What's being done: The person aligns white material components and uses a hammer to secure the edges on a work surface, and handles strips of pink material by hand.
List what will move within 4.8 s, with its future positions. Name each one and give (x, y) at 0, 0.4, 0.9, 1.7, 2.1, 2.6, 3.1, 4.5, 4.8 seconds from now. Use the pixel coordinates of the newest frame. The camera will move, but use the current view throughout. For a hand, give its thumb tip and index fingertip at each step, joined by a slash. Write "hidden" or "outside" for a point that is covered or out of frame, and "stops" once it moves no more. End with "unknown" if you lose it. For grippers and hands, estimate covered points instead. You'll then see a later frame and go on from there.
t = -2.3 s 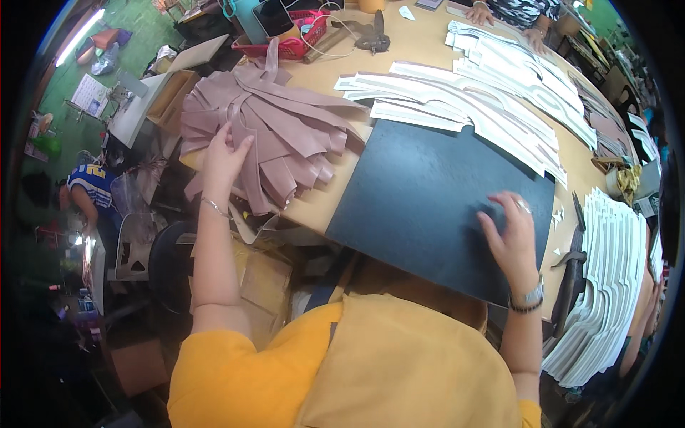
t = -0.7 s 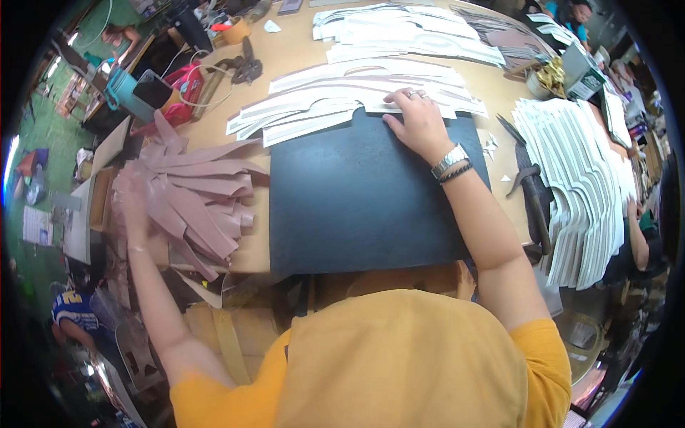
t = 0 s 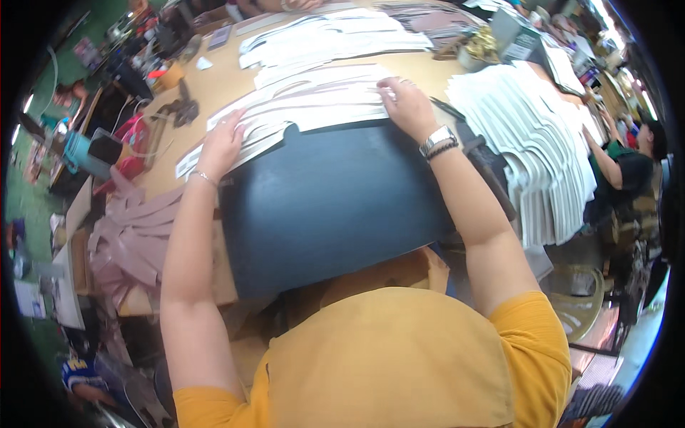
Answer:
curved pink leather piece with white backing: (292, 118) (295, 113) (320, 173) (318, 171) (327, 173) (311, 211) (342, 226) (322, 202) (318, 196)
black thread snips: (447, 109) (455, 102) (393, 213) (365, 214) (370, 207) (384, 233) (367, 219) (371, 182) (418, 185)
left hand: (245, 131)/(243, 116) (253, 127)/(246, 113) (317, 192)/(310, 165) (330, 212)/(311, 179) (339, 220)/(320, 184) (298, 196)/(300, 173) (333, 220)/(309, 186) (316, 219)/(320, 206) (321, 221)/(309, 183)
right hand: (385, 96)/(385, 91) (458, 105)/(456, 100) (388, 192)/(368, 205) (369, 213)/(364, 238) (374, 209)/(361, 231) (369, 228)/(364, 236) (365, 200)/(353, 224) (360, 183)/(347, 188) (422, 164)/(396, 177)

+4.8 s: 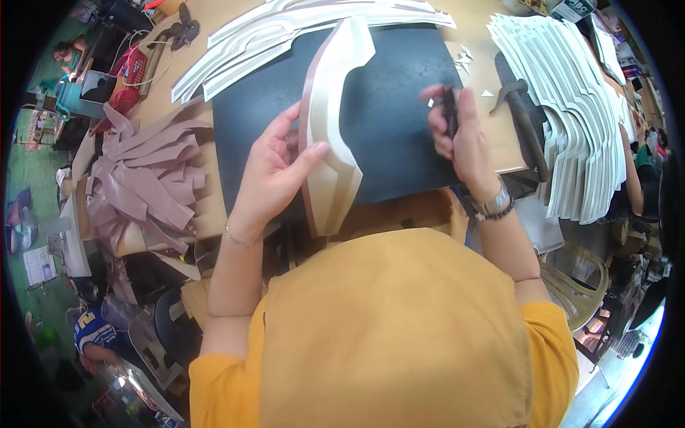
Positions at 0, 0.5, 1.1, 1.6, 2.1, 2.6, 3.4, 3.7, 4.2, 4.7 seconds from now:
curved pink leather piece with white backing: (323, 112) (330, 122) (329, 124) (327, 124) (327, 125) (318, 140) (311, 142) (307, 142) (311, 143) (317, 144)
black thread snips: (449, 110) (355, 170) (355, 168) (353, 165) (351, 161) (349, 162) (349, 133) (358, 144) (354, 142) (355, 147)
left hand: (325, 143)/(314, 98) (324, 153)/(316, 110) (325, 157)/(318, 111) (324, 160)/(315, 114) (324, 162)/(315, 115) (311, 140)/(312, 118) (311, 153)/(308, 107) (312, 154)/(307, 106) (314, 156)/(309, 108) (321, 157)/(315, 110)
right hand: (454, 88)/(421, 100) (354, 157)/(357, 186) (359, 154)/(364, 182) (357, 152)/(363, 180) (357, 148)/(363, 179) (358, 160)/(362, 185) (358, 129)/(360, 164) (365, 137)/(367, 170) (363, 138)/(364, 169) (362, 143)/(364, 175)

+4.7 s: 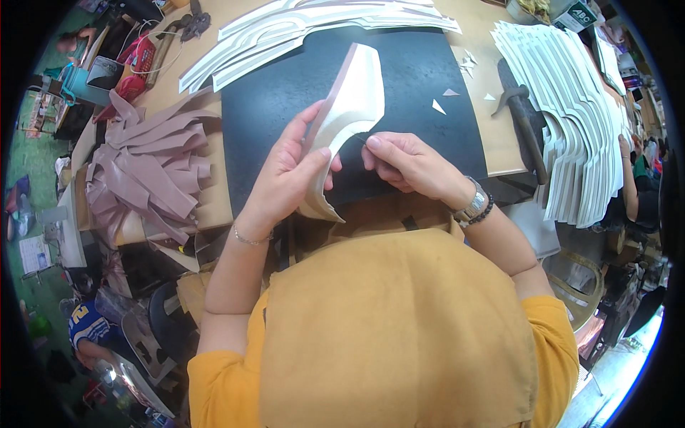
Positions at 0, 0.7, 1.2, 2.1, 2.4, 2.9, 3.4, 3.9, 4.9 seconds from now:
curved pink leather piece with white backing: (326, 137) (223, 150) (277, 141) (344, 139) (373, 120) (367, 129) (376, 127) (367, 128) (373, 128)
black thread snips: (365, 140) (463, 83) (500, 64) stops
dark cobbler's hammer: (524, 122) (524, 122) (524, 122) (524, 122) (522, 117) (519, 109) (515, 101) (453, 50) (414, 56)
left hand: (330, 150)/(325, 105) (215, 132)/(218, 104) (242, 162)/(265, 146) (390, 162)/(404, 157) (391, 84)/(381, 67) (395, 83)/(392, 74) (392, 84)/(400, 78) (377, 89)/(382, 84) (368, 111)/(368, 100)
right hand: (370, 138)/(371, 170) (437, 76)/(434, 87) (431, 118)/(444, 82) (446, 66)/(443, 49) (423, 66)/(410, 57) (424, 71)/(418, 64) (509, 109)/(515, 92) (461, 90)/(468, 88) (429, 90)/(442, 85)

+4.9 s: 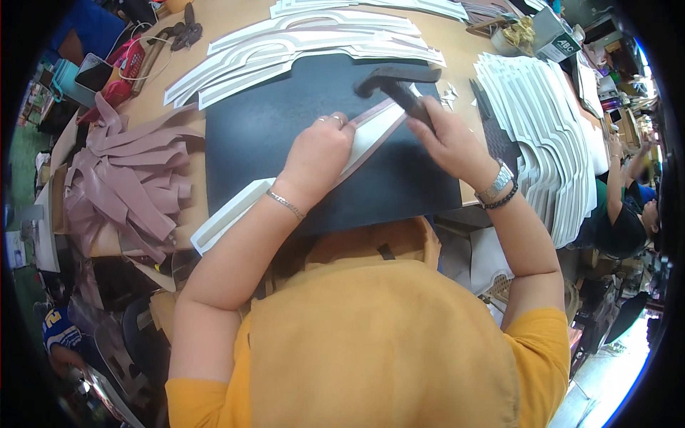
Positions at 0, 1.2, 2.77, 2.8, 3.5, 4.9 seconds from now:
curved pink leather piece with white backing: (353, 158) (349, 150) (363, 143) (365, 143) (369, 142) (362, 151)
dark cobbler's hammer: (401, 94) (432, 129) (420, 115) (420, 116) (418, 123) (402, 123)
left hand: (349, 141)/(349, 130) (346, 161)/(332, 139) (364, 137)/(360, 127) (364, 138)/(359, 128) (362, 146)/(357, 139) (352, 160)/(345, 154)
right hand: (410, 124)/(423, 118) (433, 151)/(443, 150) (417, 142)/(430, 133) (417, 142)/(430, 134) (418, 145)/(434, 139) (414, 147)/(428, 140)

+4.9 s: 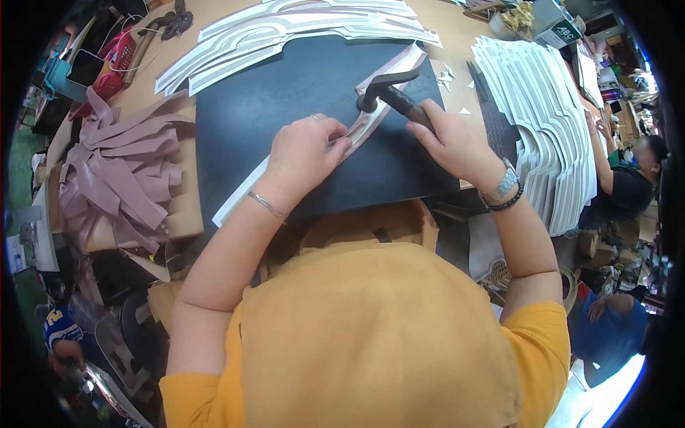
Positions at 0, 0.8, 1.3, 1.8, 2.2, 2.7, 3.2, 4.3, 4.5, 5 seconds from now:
curved pink leather piece with white backing: (356, 133) (360, 130) (363, 131) (372, 132) (371, 134) (366, 142) (365, 142) (362, 148) (370, 144) (363, 140)
dark cobbler's hammer: (395, 98) (394, 114) (400, 115) (405, 125) (403, 122) (394, 135) (394, 132) (387, 143) (389, 134) (371, 117)
left hand: (345, 142)/(339, 136) (348, 147)/(342, 141) (351, 143)/(343, 137) (358, 139)/(345, 128) (341, 143)/(341, 139) (342, 143)/(340, 135) (327, 143)/(331, 136) (320, 144)/(324, 140) (315, 158)/(319, 150) (317, 161)/(317, 146)
right hand: (410, 128)/(425, 121) (405, 141)/(420, 130) (414, 143)/(426, 133) (417, 150)/(432, 141) (415, 150)/(430, 143) (408, 161)/(424, 153) (408, 160)/(425, 153) (400, 171)/(416, 162) (395, 165)/(410, 154) (379, 148)/(391, 136)

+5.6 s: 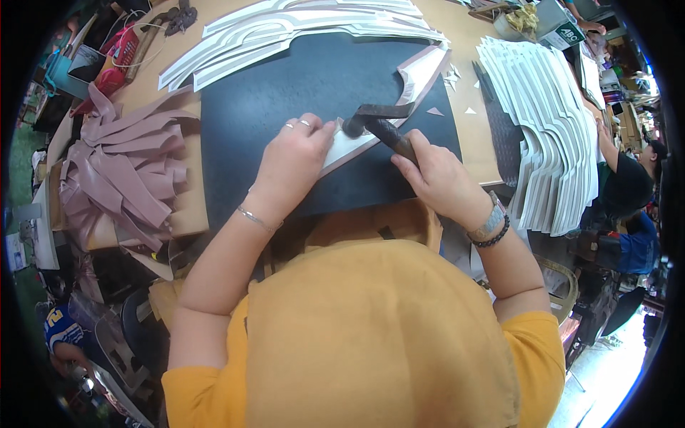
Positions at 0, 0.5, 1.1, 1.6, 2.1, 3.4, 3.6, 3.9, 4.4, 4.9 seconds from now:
curved pink leather piece with white backing: (369, 139) (376, 132) (371, 138) (378, 133) (348, 126) (298, 74) (314, 74) (337, 120) (313, 123) (312, 126)
dark cobbler's hammer: (385, 131) (378, 96) (345, 131) (321, 151) (408, 119) (517, 149) stops
left hand: (328, 141)/(330, 124) (316, 149)/(325, 133) (289, 169)/(301, 151) (275, 180)/(280, 165) (232, 161)/(231, 151) (278, 86)/(293, 33) (319, 107)/(313, 38) (357, 148)/(341, 86) (332, 144)/(294, 78) (340, 148)/(332, 107)
right hand: (397, 159)/(414, 152) (388, 127)/(406, 121) (372, 150)/(387, 139) (354, 162)/(365, 147) (412, 150)/(421, 135) (443, 119)/(440, 110) (463, 97)/(464, 82) (383, 126)/(378, 92) (371, 133)/(370, 113) (347, 136)/(355, 125)

